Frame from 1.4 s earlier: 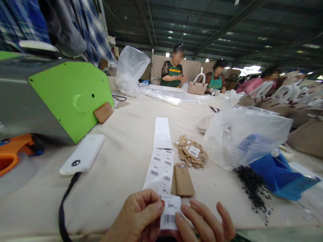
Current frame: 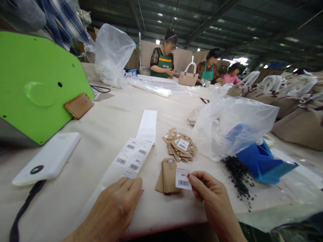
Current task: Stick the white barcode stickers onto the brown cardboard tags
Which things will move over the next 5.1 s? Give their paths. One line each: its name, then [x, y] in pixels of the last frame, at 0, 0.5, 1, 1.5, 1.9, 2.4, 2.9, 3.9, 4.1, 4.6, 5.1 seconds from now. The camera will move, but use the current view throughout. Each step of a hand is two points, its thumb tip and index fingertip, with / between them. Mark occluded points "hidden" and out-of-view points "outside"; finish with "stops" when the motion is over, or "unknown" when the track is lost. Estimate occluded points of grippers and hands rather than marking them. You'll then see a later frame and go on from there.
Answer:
white barcode sticker: [183, 179] [175, 176] [172, 173] [174, 174] [172, 174] [172, 174] [172, 175] [170, 173] [172, 176] [175, 177] [172, 176]
left hand: [136, 190]/[141, 191] [160, 184]/[169, 179] [160, 184]/[169, 176] [160, 185]/[169, 176] [161, 183]/[170, 176] [159, 184]/[169, 176] [157, 185]/[168, 173] [161, 187]/[172, 181] [158, 186]/[171, 182] [160, 187]/[172, 180] [164, 194]/[178, 186]
right hand: [189, 175]/[189, 183] [179, 170]/[182, 178] [177, 168]/[179, 176] [177, 168]/[179, 177] [175, 168]/[178, 176] [175, 168]/[178, 177] [175, 169]/[178, 178] [175, 184]/[169, 172] [187, 179]/[184, 170] [173, 160]/[178, 167] [172, 161]/[177, 169]

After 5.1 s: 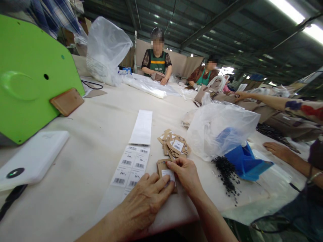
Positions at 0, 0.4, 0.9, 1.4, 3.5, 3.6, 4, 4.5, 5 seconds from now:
white barcode sticker: [169, 176] [173, 178] [183, 148] stops
white barcode sticker: hidden hidden hidden [124, 207] [151, 224] [153, 221] [153, 209] [175, 186] [170, 175]
brown cardboard tag: [169, 175] [172, 177] [184, 148] stops
white strip of barcode stickers: [136, 153] [136, 153] [136, 153] [136, 153] [138, 162] [138, 160] [138, 160] [139, 157] [139, 157]
left hand: [160, 194]/[174, 186] [154, 187]/[167, 177] [154, 186]/[167, 175] [118, 164]/[113, 151] [147, 212]/[138, 236] [151, 210]/[140, 232] [151, 205]/[140, 225] [152, 195]/[155, 185] [161, 186]/[167, 183]
right hand: [168, 162]/[173, 169] [172, 162]/[173, 168] [194, 148]/[194, 149] [148, 210]/[141, 202] unknown

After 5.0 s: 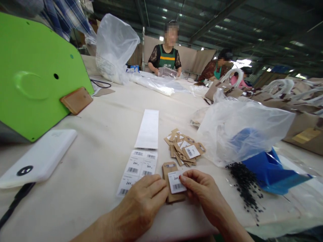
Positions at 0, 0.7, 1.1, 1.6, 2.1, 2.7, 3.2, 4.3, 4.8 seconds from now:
white barcode sticker: [177, 182] [175, 182] [175, 183] [174, 183] [173, 183] [174, 183] [177, 183] [190, 154] [190, 154]
brown cardboard tag: [173, 181] [173, 181] [173, 181] [173, 181] [173, 181] [173, 181] [175, 181] [191, 153] [191, 153]
left hand: [166, 197]/[173, 192] [163, 195]/[171, 189] [164, 196]/[172, 189] [163, 197]/[173, 188] [163, 195]/[175, 186] [159, 194]/[173, 191] [161, 193]/[175, 190] [122, 164]/[118, 149] [133, 229]/[144, 203]
right hand: [179, 176]/[182, 183] [177, 175]/[179, 184] [177, 176]/[179, 185] [177, 177]/[179, 186] [177, 178]/[182, 180] [190, 194]/[183, 187] [178, 190]/[183, 190] [191, 193]/[190, 189] [142, 219]/[138, 199]

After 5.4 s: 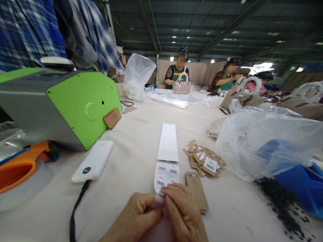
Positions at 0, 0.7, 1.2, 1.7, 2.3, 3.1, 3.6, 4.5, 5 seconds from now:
white barcode sticker: [159, 192] [173, 208] [186, 224] [204, 215] [201, 193] [198, 193] [197, 193] [197, 194] [194, 194]
white strip of barcode stickers: [167, 167] [168, 171] stops

